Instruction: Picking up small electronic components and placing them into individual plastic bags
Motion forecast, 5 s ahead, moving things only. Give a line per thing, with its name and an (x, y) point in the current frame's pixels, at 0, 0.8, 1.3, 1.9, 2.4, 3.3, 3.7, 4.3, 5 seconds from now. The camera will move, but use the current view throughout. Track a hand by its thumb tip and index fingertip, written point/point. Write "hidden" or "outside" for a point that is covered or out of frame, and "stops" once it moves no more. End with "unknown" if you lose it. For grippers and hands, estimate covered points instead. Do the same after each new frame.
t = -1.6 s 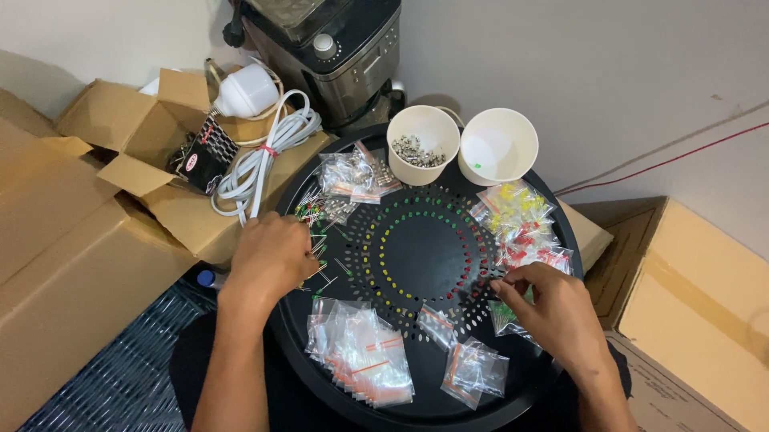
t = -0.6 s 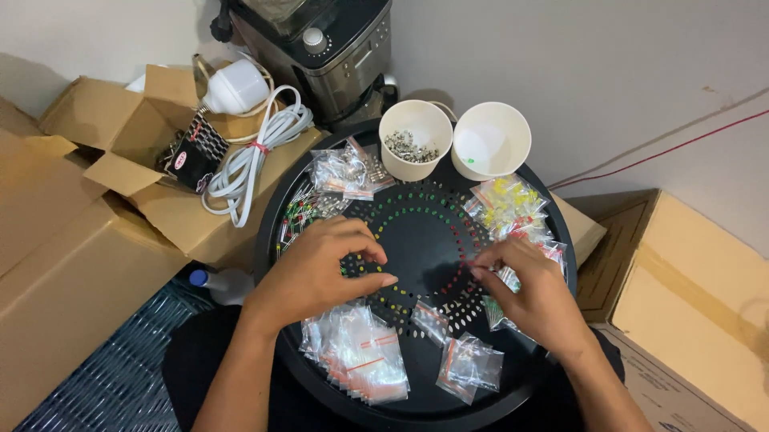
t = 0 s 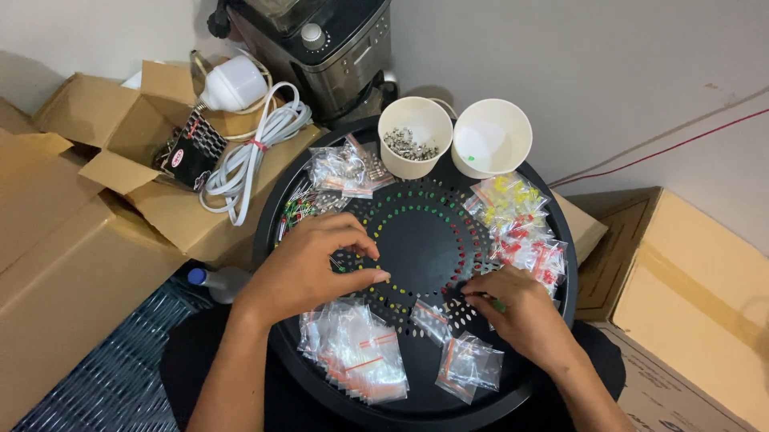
small narrow clear zip bag: (430, 322) (430, 322) (430, 322) (430, 322) (430, 322) (435, 331) (423, 344) (413, 338) (413, 338)
red LED: hidden hidden hidden hidden (331, 235) (456, 287) (457, 302) hidden hidden
left hand: (385, 274)/(378, 265) (270, 235)/(280, 238) (272, 230)/(283, 243) (281, 245)/(277, 241) (330, 239)/(330, 237) (423, 343)/(439, 326) (417, 352)/(416, 337) (311, 225)/(319, 216) (258, 256)/(272, 268)
right hand: (469, 303)/(462, 290) (466, 302)/(459, 288) (466, 306)/(461, 292) (479, 298)/(478, 283) (466, 295)/(465, 283) (465, 302)/(459, 287) (462, 308)/(459, 305) (452, 311)/(447, 302) (453, 312)/(453, 301)

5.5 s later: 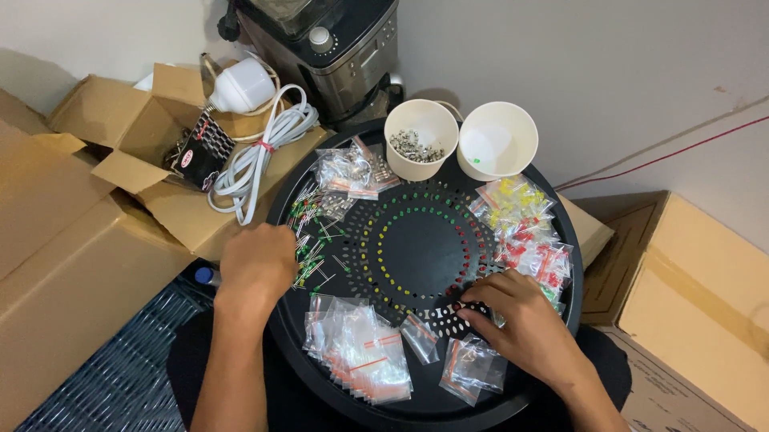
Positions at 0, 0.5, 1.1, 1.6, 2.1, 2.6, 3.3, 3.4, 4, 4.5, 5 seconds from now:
red LED: hidden (355, 260) (448, 292) (451, 296) (450, 294) (442, 291) hidden hidden hidden hidden hidden
left hand: (278, 258)/(281, 269) (349, 268)/(346, 270) (430, 294)/(427, 287) (423, 290)/(424, 279) (422, 288)/(423, 277) (417, 283)/(424, 272) (409, 273)/(415, 262) (405, 268)/(409, 258) (384, 232)/(389, 219) (390, 236)/(388, 228) (389, 237)/(387, 229)
right hand: (460, 315)/(461, 301) (460, 303)/(461, 291) (456, 306)/(456, 300) (454, 311)/(451, 309) (455, 295)/(452, 297) (450, 289)/(448, 297) (458, 282)/(452, 283) (476, 268)/(467, 262) (465, 226)/(461, 213) (440, 294)/(438, 285) (417, 360)/(407, 357)

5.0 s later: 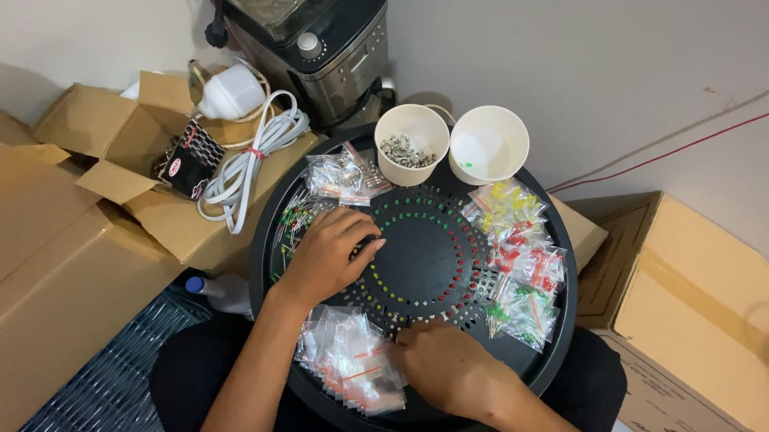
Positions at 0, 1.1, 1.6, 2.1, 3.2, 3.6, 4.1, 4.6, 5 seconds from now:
clear zip bag with red strip: (474, 374) (474, 374) (474, 374) (471, 382) (448, 389) (458, 392) (457, 371) (448, 317) (430, 316)
left hand: (381, 243)/(378, 236) (379, 247)/(377, 241) (383, 266)/(380, 265) (386, 264)/(379, 265) (387, 264)/(381, 263) (415, 340)/(412, 330) (413, 386)/(419, 378) (449, 311)/(441, 317) (421, 319)/(423, 305)
right hand: (411, 367)/(402, 365) (382, 411)/(365, 382) (460, 290)/(451, 281) (452, 366)/(456, 352) (437, 377)/(433, 358) (449, 367)/(449, 364) (452, 346)/(448, 355) (455, 301)/(447, 301) (434, 311)/(423, 303)

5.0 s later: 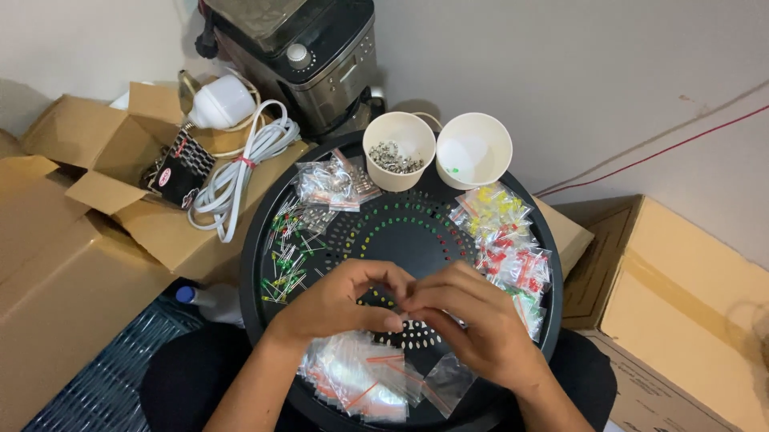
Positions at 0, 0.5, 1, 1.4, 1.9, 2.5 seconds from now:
clear zip bag with red strip: (406, 314) (396, 288) (408, 270) (420, 253) (418, 231) (419, 230)
left hand: (405, 321)/(407, 308) (403, 280)/(403, 277) (421, 288)/(411, 287) (412, 264)/(416, 267) (409, 266)/(410, 263) (410, 250)/(409, 256)
right hand: (417, 313)/(406, 306) (426, 278)/(414, 263) (422, 271)/(417, 265) (436, 260)/(424, 254) (417, 266)/(432, 244) (432, 258)/(432, 256)

